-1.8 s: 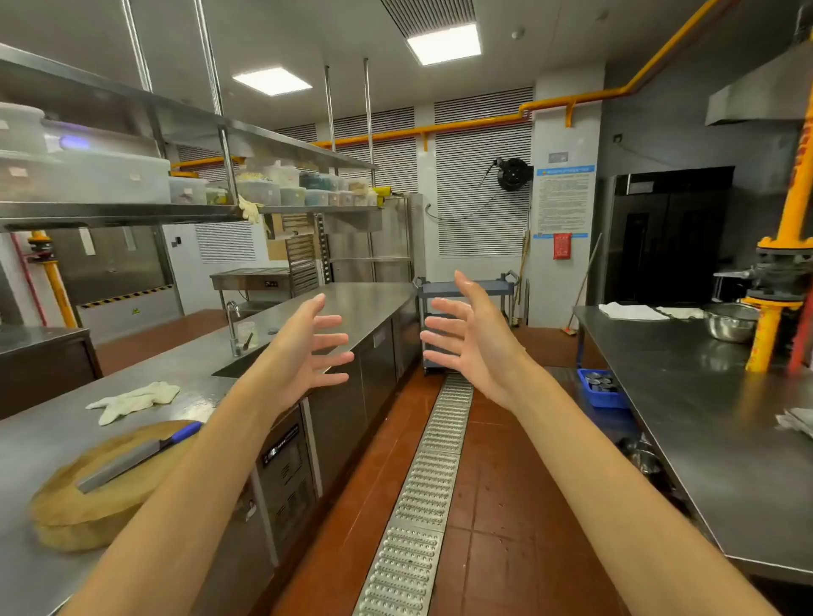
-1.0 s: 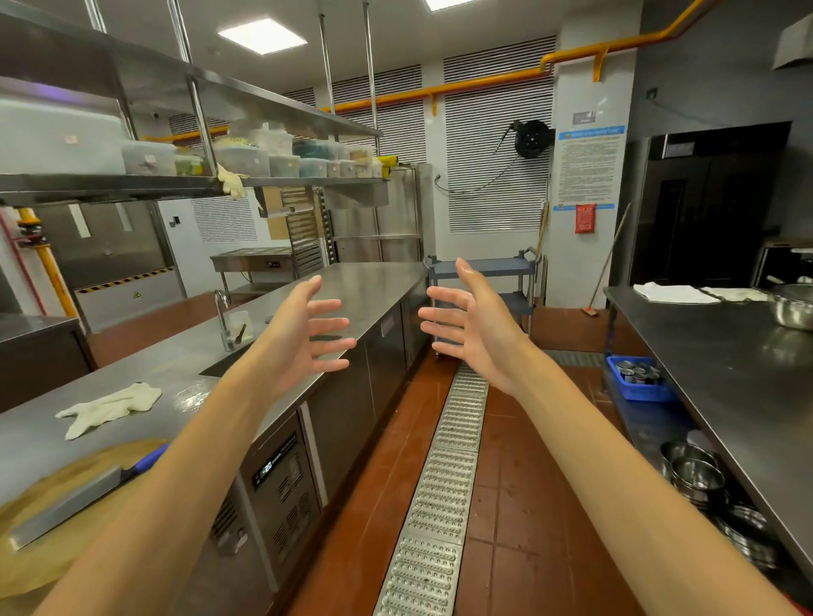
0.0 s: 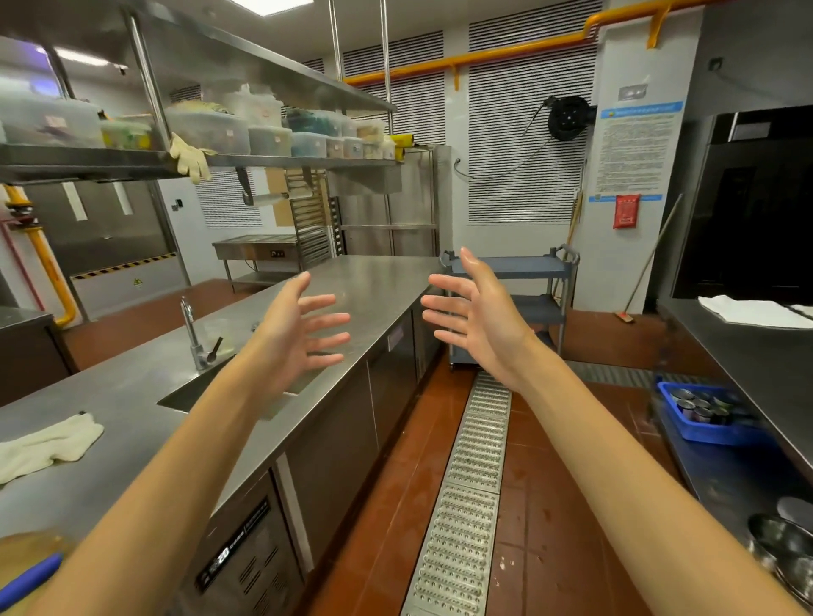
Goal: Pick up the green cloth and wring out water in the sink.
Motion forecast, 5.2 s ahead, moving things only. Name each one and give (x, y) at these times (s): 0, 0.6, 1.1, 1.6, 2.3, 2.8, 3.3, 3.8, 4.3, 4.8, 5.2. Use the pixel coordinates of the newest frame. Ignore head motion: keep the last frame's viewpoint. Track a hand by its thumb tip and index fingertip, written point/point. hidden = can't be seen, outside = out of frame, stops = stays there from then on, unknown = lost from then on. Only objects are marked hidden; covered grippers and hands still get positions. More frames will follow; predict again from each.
green cloth: hidden (190, 446) (190, 446) (190, 446) (190, 446) (190, 446) (190, 446) (190, 444) (185, 397) (223, 355) (244, 339)
left hand: (308, 277)/(340, 301) (230, 249)/(256, 267) (218, 246)/(237, 261) (209, 247)/(223, 261) (147, 304)/(165, 313) (113, 364)/(132, 370) (139, 415)/(156, 424) (162, 430)/(174, 436) (200, 407)/(182, 394) (209, 363)/(202, 359) (255, 342)/(241, 332)
right hand: (459, 256)/(427, 276) (335, 231)/(323, 250) (303, 231)/(293, 247) (275, 234)/(266, 248) (204, 278)/(197, 295) (170, 335)/(166, 354) (177, 397)/(178, 407) (206, 436)/(194, 433) (180, 369)/(171, 369) (246, 330)/(238, 326) (235, 330)/(238, 327)

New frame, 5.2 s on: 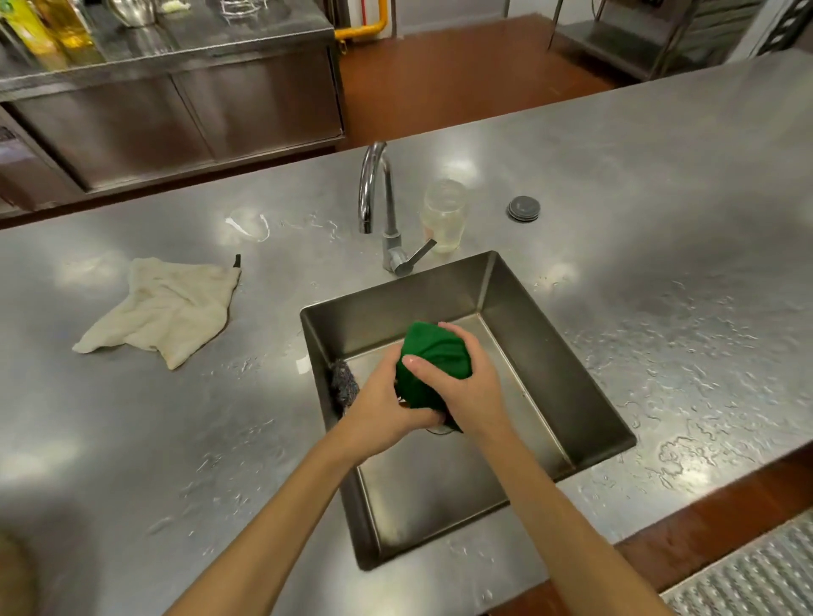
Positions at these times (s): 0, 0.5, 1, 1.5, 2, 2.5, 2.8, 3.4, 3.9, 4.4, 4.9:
green cloth: (433, 362) (447, 358) (432, 343) (432, 348) (424, 332) (415, 321) (438, 326) (446, 306) (459, 313) (444, 311) (452, 297)
left hand: (442, 414)/(432, 350) (474, 406)/(449, 339) (447, 371)/(446, 339) (446, 384)/(441, 327) (409, 305)/(435, 324) (405, 300)/(412, 302) (439, 302)/(440, 307) (437, 274)/(444, 256) (455, 273)/(479, 260) (418, 292)/(416, 282) (476, 266)/(433, 281)
right hand: (407, 364)/(433, 328) (434, 348)/(435, 335) (484, 353)/(448, 279) (434, 362)/(444, 326) (443, 337)/(458, 311) (452, 367)/(444, 288) (459, 354)/(444, 280) (426, 329)/(441, 317) (453, 362)/(468, 341) (468, 349)/(481, 293) (469, 316)/(477, 259)

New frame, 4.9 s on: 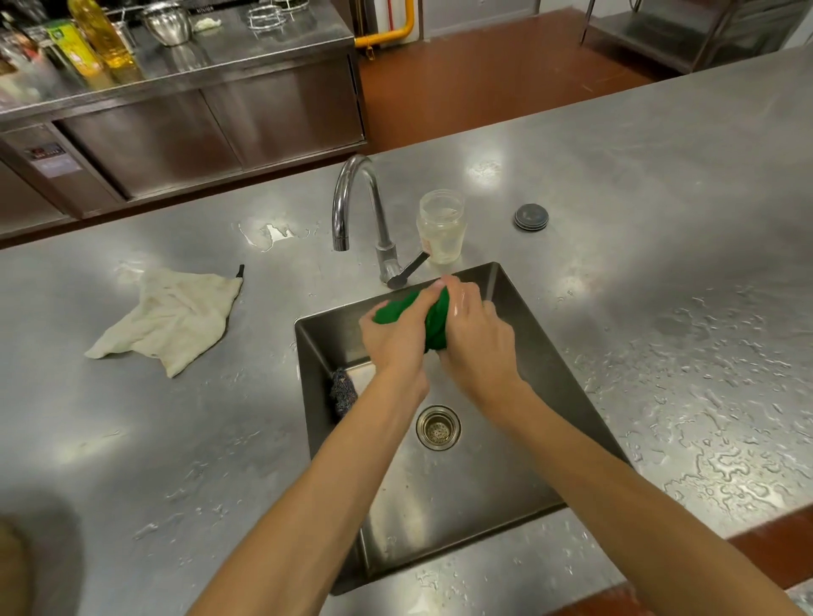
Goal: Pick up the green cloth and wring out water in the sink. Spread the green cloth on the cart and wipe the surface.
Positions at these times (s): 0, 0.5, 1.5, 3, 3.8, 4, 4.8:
green cloth: (426, 318) (431, 313) (444, 310) (547, 500) outside outside outside
left hand: (442, 289)/(404, 302) (443, 303)/(421, 277) (459, 290)/(439, 258) (481, 458)/(496, 423) outside outside unknown
right hand: (441, 339)/(449, 280) (418, 364)/(428, 347) (450, 380)/(443, 368) (595, 458)/(582, 449) outside outside outside

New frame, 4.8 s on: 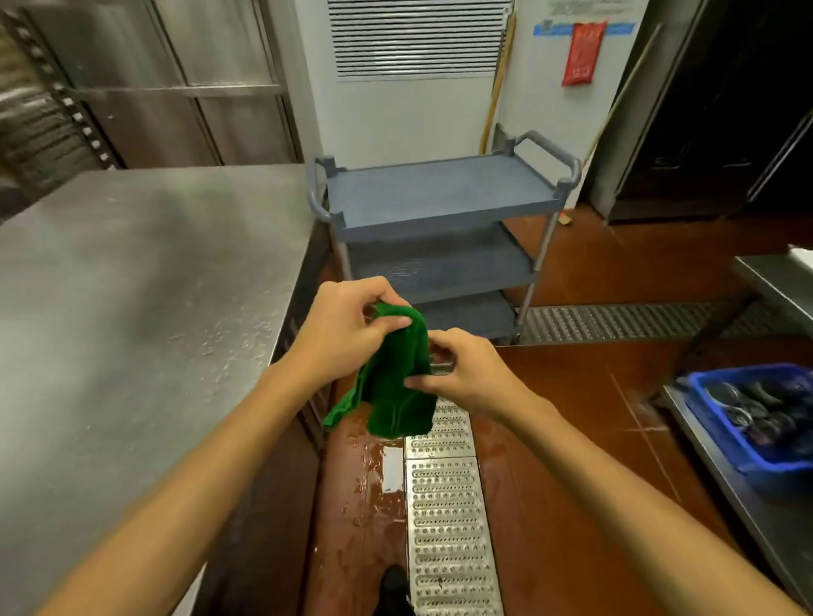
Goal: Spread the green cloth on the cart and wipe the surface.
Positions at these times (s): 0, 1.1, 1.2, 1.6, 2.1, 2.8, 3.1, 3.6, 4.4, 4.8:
green cloth: (394, 375) (437, 195) (437, 188) (442, 162) (392, 137) (375, 122) (370, 89) (373, 175) (375, 183) (380, 193)
left hand: (404, 317)/(405, 310) (415, 159)/(408, 158) (415, 166)/(406, 164) (423, 170)/(424, 146) (375, 129)/(376, 131) (353, 104)/(343, 95) (341, 78)/(342, 72) (347, 192)/(354, 185) (346, 205)/(354, 193) (350, 214)/(359, 204)
right hand: (405, 382)/(402, 340) (479, 192)/(487, 199) (478, 169)/(483, 184) (437, 122)/(438, 134) (413, 108)/(424, 115) (400, 99)/(395, 98) (398, 75)/(394, 74) (398, 190)/(387, 183) (405, 195)/(392, 191) (411, 205)/(397, 201)

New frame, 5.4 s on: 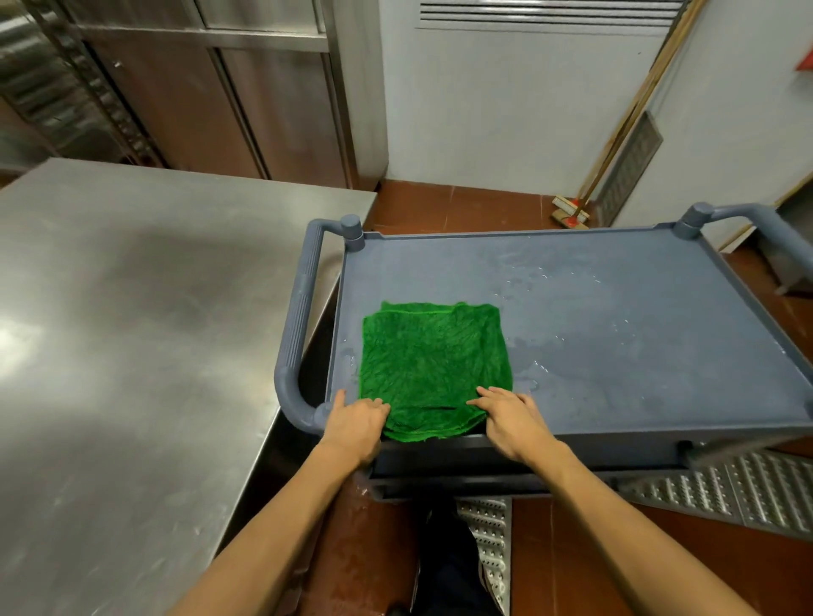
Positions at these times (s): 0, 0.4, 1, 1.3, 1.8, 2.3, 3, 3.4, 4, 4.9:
green cloth: (433, 368) (434, 392) (433, 375) (430, 369) (430, 382) (431, 406) (395, 269) (392, 218) (401, 260) (400, 323)
left hand: (370, 428)/(383, 404) (365, 443)/(374, 433) (381, 355)/(373, 322) (411, 421)/(409, 394) (389, 424)/(397, 417) (385, 436)/(391, 428) (340, 239)/(349, 233) (337, 196)/(346, 188) (360, 286)/(363, 274) (355, 365)/(355, 341)
right hand: (495, 416)/(467, 397) (509, 431)/(485, 413) (516, 336)/(500, 322) (493, 411)/(474, 381) (510, 423)/(474, 399) (502, 434)/(480, 419) (458, 237)/(442, 229) (444, 182)/(433, 172) (430, 289)/(416, 273) (441, 354)/(418, 338)

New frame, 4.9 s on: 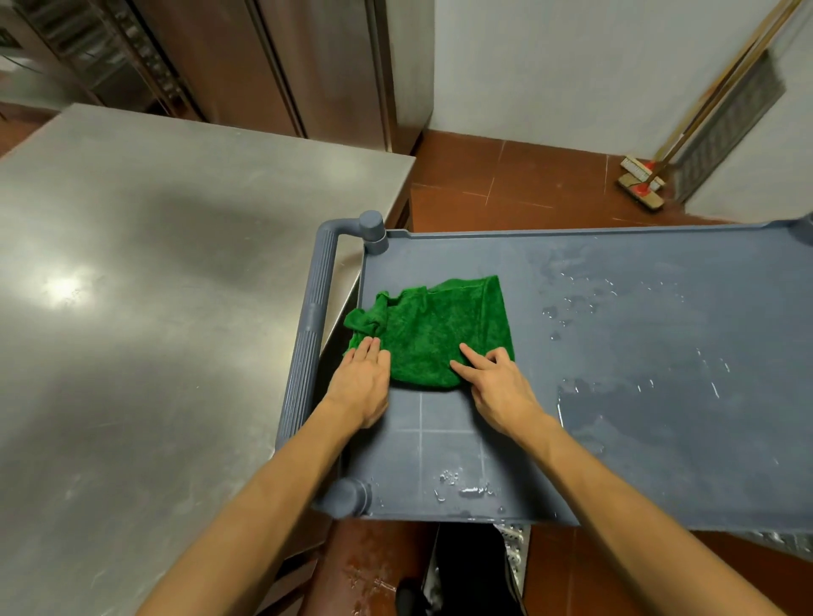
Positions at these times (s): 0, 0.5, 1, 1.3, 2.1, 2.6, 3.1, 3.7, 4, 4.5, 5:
green cloth: (432, 334) (445, 405) (457, 448) (463, 448) (605, 421) (692, 405) (666, 403) (676, 407) (674, 402) (705, 314) (684, 161)
left hand: (376, 382)/(377, 350) (399, 466)/(398, 438) (450, 534)/(439, 498) (485, 539)/(468, 506) (655, 481)/(625, 444) (704, 473)/(685, 456) (548, 465)/(522, 441) (714, 516)/(692, 475) (659, 455)/(668, 432) (624, 274)/(607, 284) (614, 165)/(592, 149)
right hand: (477, 377)/(452, 353) (510, 460)/(477, 437) (535, 507)/(501, 476) (495, 498)/(502, 466) (709, 437)/(685, 425) (752, 435)/(753, 410) (670, 412)/(721, 403) (791, 486)/(751, 437) (784, 448)/(763, 422) (768, 297)/(758, 276) (760, 155)/(764, 137)

